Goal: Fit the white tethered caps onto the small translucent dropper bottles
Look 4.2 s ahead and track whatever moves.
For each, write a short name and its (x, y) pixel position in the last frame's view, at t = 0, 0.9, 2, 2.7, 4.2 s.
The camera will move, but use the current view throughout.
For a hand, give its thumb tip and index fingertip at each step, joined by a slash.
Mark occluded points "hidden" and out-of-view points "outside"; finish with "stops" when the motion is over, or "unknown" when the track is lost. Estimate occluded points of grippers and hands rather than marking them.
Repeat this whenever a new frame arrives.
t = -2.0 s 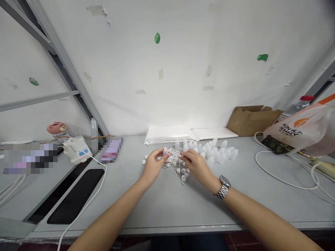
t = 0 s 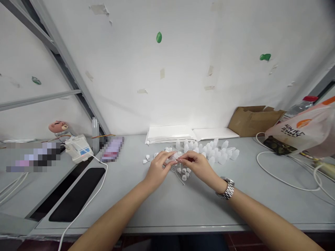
small translucent dropper bottle: (172, 158) (175, 160) (161, 147) (163, 148) (176, 161)
left hand: (174, 160)/(177, 153) (176, 163)/(174, 148) (163, 149)/(162, 145) (165, 151)/(163, 147) (182, 163)/(180, 155)
right hand: (180, 159)/(178, 162) (178, 160)/(178, 159) (192, 169)/(188, 174) (188, 166)/(185, 169) (183, 158)/(180, 159)

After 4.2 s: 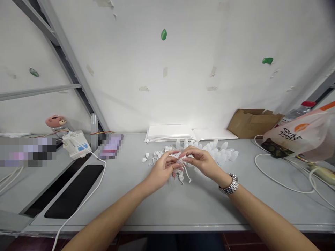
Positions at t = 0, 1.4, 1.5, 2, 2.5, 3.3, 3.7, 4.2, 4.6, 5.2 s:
small translucent dropper bottle: (176, 160) (176, 165) (177, 165) (177, 165) (176, 167) (174, 165) (175, 166) (176, 163) stops
white plastic cap tether: (185, 168) (181, 163) (181, 163) (177, 174) (179, 166) (179, 162) (180, 166) (183, 169) (181, 162) (184, 167)
left hand: (182, 162)/(181, 154) (184, 167)/(186, 167) (183, 163)/(185, 169) (185, 167)/(187, 170) (185, 171)/(182, 152) (181, 169)/(176, 148) (182, 171)/(186, 166) (180, 167)/(185, 163) (179, 166)/(181, 161) (179, 165)/(181, 161)
right hand: (184, 157)/(180, 158) (182, 159)/(178, 160) (181, 159)/(177, 160) (181, 161)/(176, 163) (181, 163)/(177, 164) (181, 159)/(177, 161) (183, 162)/(180, 162) (185, 160)/(180, 159) (183, 157)/(186, 164) (183, 158)/(184, 161)

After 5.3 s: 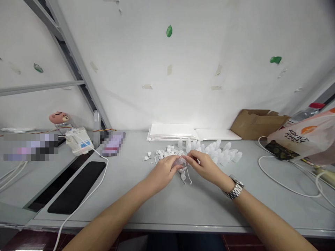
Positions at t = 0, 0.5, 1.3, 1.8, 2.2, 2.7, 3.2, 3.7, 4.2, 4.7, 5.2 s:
small translucent dropper bottle: (180, 161) (178, 160) (178, 160) (171, 150) (163, 148) (162, 147) (163, 148) (171, 157) (174, 158) (171, 155) (175, 156)
white plastic cap tether: (187, 169) (184, 160) (183, 160) (174, 149) hidden hidden hidden hidden hidden hidden hidden
white bottle cap: hidden hidden hidden hidden (183, 172) (183, 172) (185, 173) (181, 161) (182, 155) (183, 153) (189, 152)
left hand: (181, 164)/(184, 160) (180, 163)/(182, 158) (179, 163)/(182, 158) (171, 154)/(172, 148) (169, 148)/(169, 148) (165, 144)/(168, 148) (167, 145)/(169, 149) (176, 157)/(175, 154) (179, 160)/(178, 157) (173, 157)/(176, 150) (175, 159)/(179, 152)
right hand: (186, 156)/(189, 164) (187, 157)/(185, 158) (185, 156)/(186, 162) (187, 154)/(186, 155) (184, 166)/(180, 166) (187, 168)/(183, 172) (187, 174)/(183, 176) (181, 169)/(179, 156) (189, 157)/(184, 155) (190, 155)/(185, 154) (193, 149)/(191, 155)

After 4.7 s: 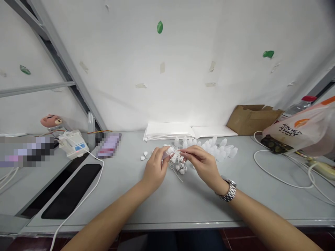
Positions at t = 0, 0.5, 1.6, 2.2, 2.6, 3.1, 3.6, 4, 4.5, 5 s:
small translucent dropper bottle: (166, 154) (170, 154) (173, 155) (173, 155) (173, 155) (173, 155) (173, 155) (173, 155) (174, 157) (175, 159)
white bottle cap: (177, 151) (183, 150) (184, 152) (183, 152) (183, 152) (183, 152) (183, 152) (183, 152) stops
left hand: (168, 156)/(171, 149) (170, 158)/(174, 151) (170, 158)/(176, 151) (169, 159)/(176, 152) (170, 158)/(175, 151) (170, 158)/(175, 150) (169, 157)/(174, 150) (169, 158)/(175, 151) (171, 160)/(177, 153) (173, 162)/(178, 155)
right hand: (185, 154)/(180, 152) (187, 147)/(186, 153) (184, 149)/(185, 159) (182, 150)/(186, 160) (184, 149)/(184, 158) (185, 149)/(184, 158) (184, 149)/(184, 159) (184, 149)/(184, 158) (183, 151)/(184, 160) (182, 152)/(185, 163)

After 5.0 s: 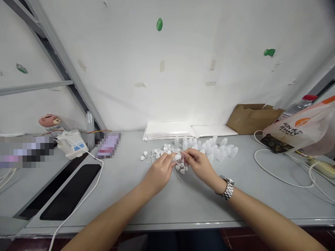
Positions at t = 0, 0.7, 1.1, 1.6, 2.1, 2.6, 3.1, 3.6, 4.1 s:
small translucent dropper bottle: (175, 158) (138, 141) (139, 142) stops
small translucent dropper bottle: hidden (186, 145) (186, 145) (186, 145) (186, 146) (188, 148) (160, 144) (158, 144) (155, 144)
left hand: (173, 162)/(178, 155) (143, 141)/(142, 140) (146, 142)/(142, 141) (145, 143)/(142, 139) (147, 142)/(141, 136) (156, 144)/(144, 126) (162, 149)/(163, 142) (164, 146)/(163, 143) (162, 145)/(158, 137)
right hand: (182, 152)/(185, 163) (191, 142)/(191, 153) (190, 143)/(189, 152) (195, 153)/(196, 152) (190, 153)/(189, 153) (193, 146)/(191, 146) (178, 158)/(173, 145) (173, 160)/(169, 160) (175, 156)/(173, 157)

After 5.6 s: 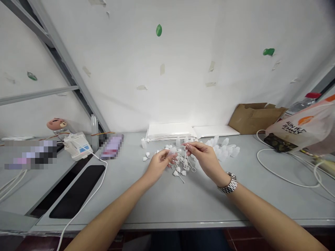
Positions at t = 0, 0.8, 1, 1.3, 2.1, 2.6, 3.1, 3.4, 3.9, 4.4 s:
small translucent dropper bottle: (172, 151) (175, 158) (176, 158) (175, 159) (177, 161) (178, 158) (157, 142) (155, 144) (158, 146) (166, 149)
small white dropper tip: (185, 145) (177, 152) (178, 153) (178, 155) (179, 157) (181, 156) hidden hidden hidden hidden
white plastic cap tether: hidden hidden hidden hidden hidden hidden hidden hidden (181, 168) (183, 155)
left hand: (176, 154)/(176, 155) (180, 161)/(180, 160) (180, 162)/(180, 160) (179, 162)/(181, 161) (181, 163)/(182, 165) (181, 161)/(181, 169) (161, 143)/(160, 140) (161, 144)/(158, 143) (165, 146)/(162, 145) (170, 152)/(169, 149)
right hand: (188, 145)/(184, 145) (182, 152)/(178, 152) (181, 153)/(176, 153) (180, 157)/(176, 155) (181, 156)/(179, 157) (184, 161)/(177, 154) (182, 167)/(179, 166) (184, 172)/(184, 172) (184, 168)/(184, 170) (186, 157)/(179, 152)

